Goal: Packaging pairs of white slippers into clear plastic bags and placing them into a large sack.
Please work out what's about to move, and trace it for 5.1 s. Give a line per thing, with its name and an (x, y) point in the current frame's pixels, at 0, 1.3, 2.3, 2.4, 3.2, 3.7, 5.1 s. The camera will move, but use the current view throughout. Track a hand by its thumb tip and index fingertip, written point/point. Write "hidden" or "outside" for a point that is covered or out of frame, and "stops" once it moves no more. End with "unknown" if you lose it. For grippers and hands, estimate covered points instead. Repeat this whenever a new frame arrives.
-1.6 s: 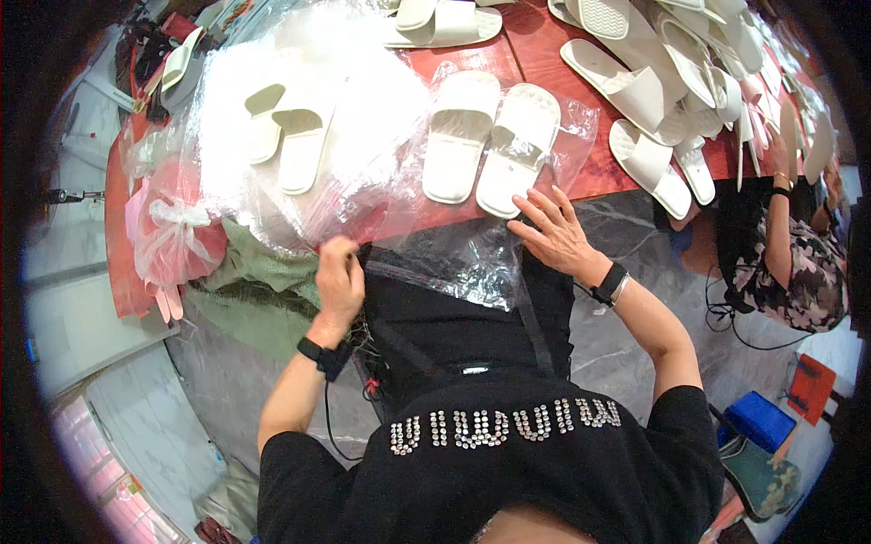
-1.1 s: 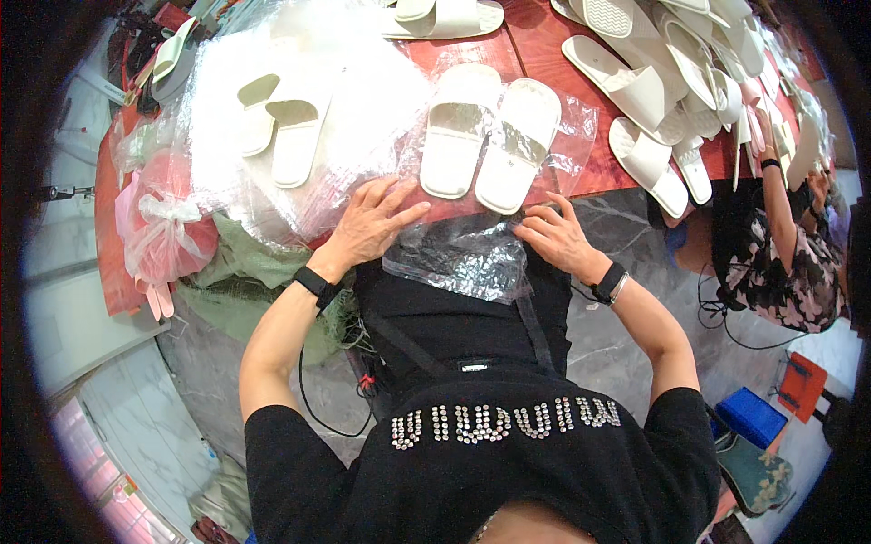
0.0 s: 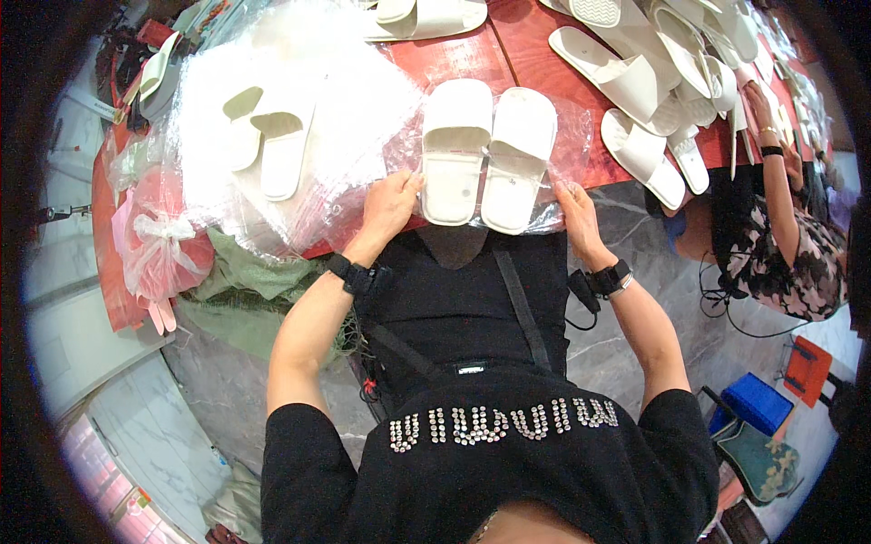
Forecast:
pair of white slippers in a clear bag: (487, 156) (480, 150) (272, 320) (276, 307) (287, 353) hidden hidden
overlapping pair of white slippers: (269, 136) (269, 136) (269, 136) (269, 136) (269, 136) (269, 136) (289, 102)
large green woven sack: (252, 292) (252, 292) (252, 292) (252, 303) (242, 348) (254, 310) (250, 296)
left hand: (419, 178)/(412, 190) (475, 196)/(465, 158) (279, 335)/(261, 325) (284, 311)/(267, 302) (287, 344)/(291, 342) (292, 324)/(296, 319) (274, 110)/(282, 83)
right hand: (558, 186)/(552, 200) (540, 194)/(547, 150) (358, 334)/(329, 310) (364, 326)/(345, 309) (371, 343)/(362, 353) (373, 340)/(357, 343) (499, 29)/(492, 32)

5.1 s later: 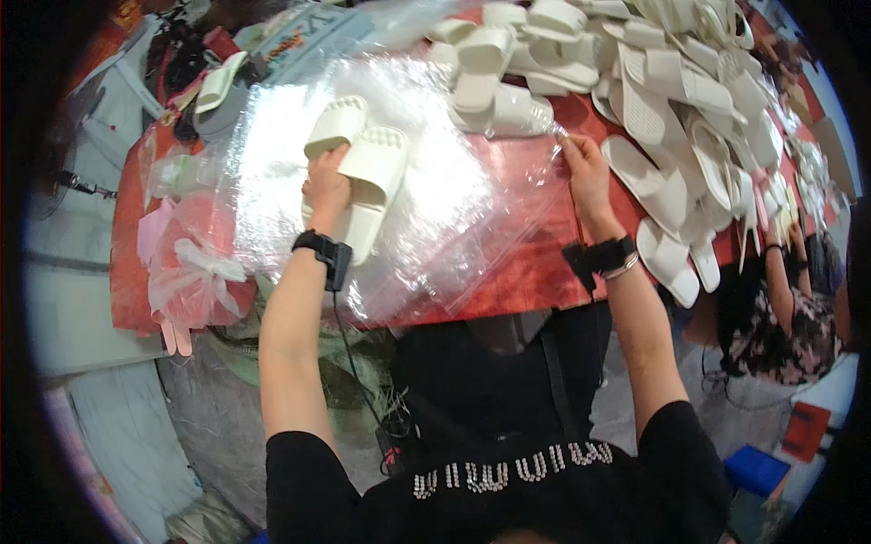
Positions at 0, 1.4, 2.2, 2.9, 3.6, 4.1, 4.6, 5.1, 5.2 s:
clear plastic bag: (470, 204) (663, 245) (593, 263) (570, 272) (565, 296) (549, 286) stops
white slipper: (648, 185) (648, 185) (648, 185) (647, 185) (517, 148) (496, 196) (488, 194) (467, 186) (471, 188)
white slipper: hidden hidden hidden hidden (569, 203) (569, 203) (573, 204) (548, 223) (531, 236)
left hand: (337, 172)/(348, 146) (530, 172)/(508, 126) (530, 319)/(558, 297) (508, 273)/(515, 232) (501, 271)/(500, 235) (509, 267)/(510, 240) (509, 252)/(499, 232) (456, 241)/(432, 218) (453, 242)/(437, 225)
right hand: (566, 140)/(558, 141) (622, 253)/(644, 225) (539, 246)/(534, 211) (641, 196)/(642, 175) (505, 147)/(515, 143) (595, 211)/(603, 197) (601, 190)/(621, 169) (579, 202)/(603, 169) (551, 229)/(551, 194)

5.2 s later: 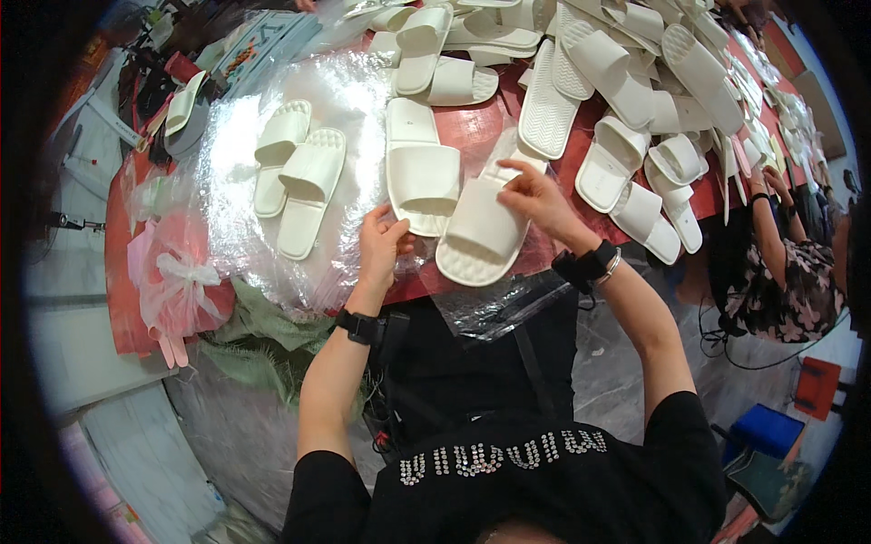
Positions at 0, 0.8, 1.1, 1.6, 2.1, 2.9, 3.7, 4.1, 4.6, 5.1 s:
clear plastic bag: (497, 252) (497, 252) (497, 252) (499, 246) (475, 246) (476, 212) (493, 237) (498, 225) stops
white slipper: (421, 167) (417, 191) (413, 190) (381, 148) (247, 134) (275, 158) (323, 195) (337, 187) (340, 179) (343, 161)
white slipper: (491, 208) (486, 219) (482, 222) (427, 201) (283, 201) (317, 197) (387, 222) (398, 222) (399, 221) (394, 202)
left hand: (408, 222)/(393, 207) (404, 225)/(393, 200) (464, 233)/(471, 198) (412, 193)/(396, 170) (252, 144)/(256, 157) (276, 199)/(275, 193) (363, 197)/(361, 189) (374, 205)/(366, 196) (373, 204)/(366, 195) (359, 190)/(357, 182)
right hand: (503, 197)/(500, 162) (491, 222)/(479, 205) (529, 219)/(526, 201) (511, 267)/(515, 226) (485, 248)/(473, 211) (458, 170)/(457, 142) (500, 272)/(487, 244) (522, 284)/(499, 269) (552, 293)/(547, 287) (560, 263)/(540, 242)

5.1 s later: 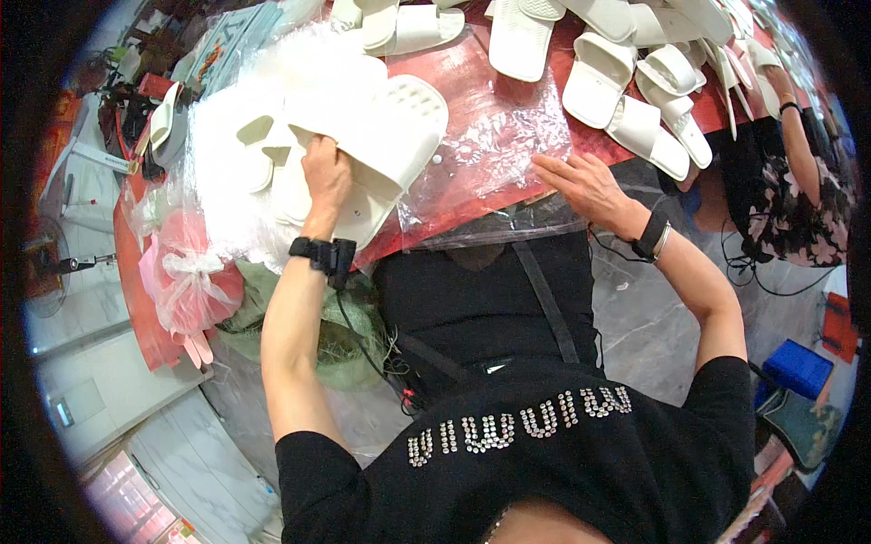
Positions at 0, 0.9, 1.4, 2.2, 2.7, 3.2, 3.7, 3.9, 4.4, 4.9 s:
clear plastic bag: (490, 152) (490, 133) (482, 147) (476, 201) (480, 189) (480, 177) (482, 172) (476, 178) (485, 173) (483, 167)
white slipper: (324, 122) (419, 200) (428, 198) (428, 166) (431, 149) (438, 148) (438, 148) (438, 148) (444, 159) (445, 165)
white slipper: (385, 154) (476, 250) (492, 227) (508, 188) (505, 163) (505, 144) (508, 151) (508, 151) (515, 157) (517, 162)
left hand: (346, 146)/(343, 140) (444, 220)/(446, 200) (446, 218)/(443, 208) (460, 191)/(453, 179) (475, 163)/(463, 151) (528, 230)/(538, 206) (426, 274)/(424, 249) (375, 272)/(379, 249) (415, 264)/(431, 248) (424, 224)/(422, 233)
right hand: (565, 187)/(539, 167) (545, 208)/(503, 173) (514, 267)/(469, 241) (484, 349)/(427, 359) (538, 301)/(502, 283) (555, 265)/(534, 243) (583, 233)/(561, 206) (562, 238)/(538, 220) (570, 239)/(564, 231) (561, 209)/(556, 223)

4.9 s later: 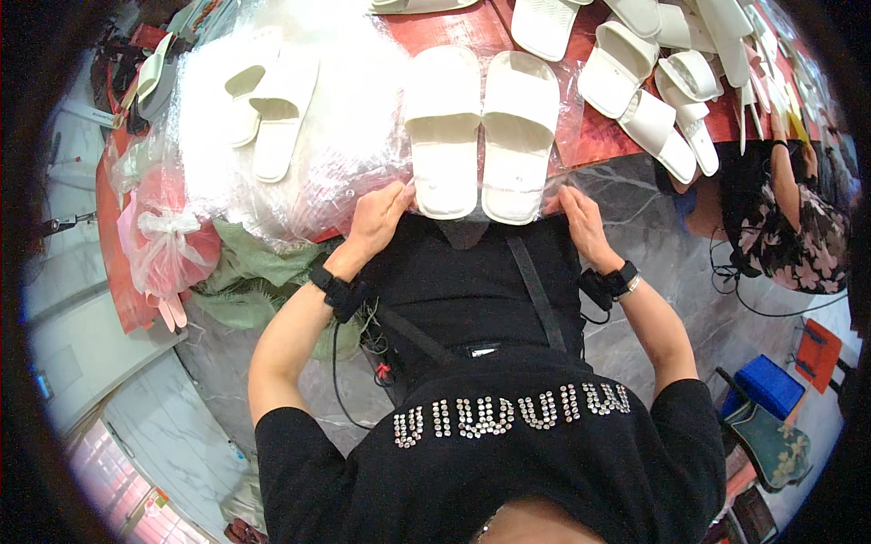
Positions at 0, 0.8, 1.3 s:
clear plastic bag: (483, 139) (488, 132) (474, 162)
white slipper: (444, 132) (449, 129) (435, 160)
white slipper: (520, 137) (524, 134) (505, 157)
left hand: (415, 192)/(411, 201) (440, 192)/(441, 165) (445, 190)/(438, 167)
right hand: (560, 192)/(552, 205) (554, 188)/(554, 183) (511, 209)/(504, 188)

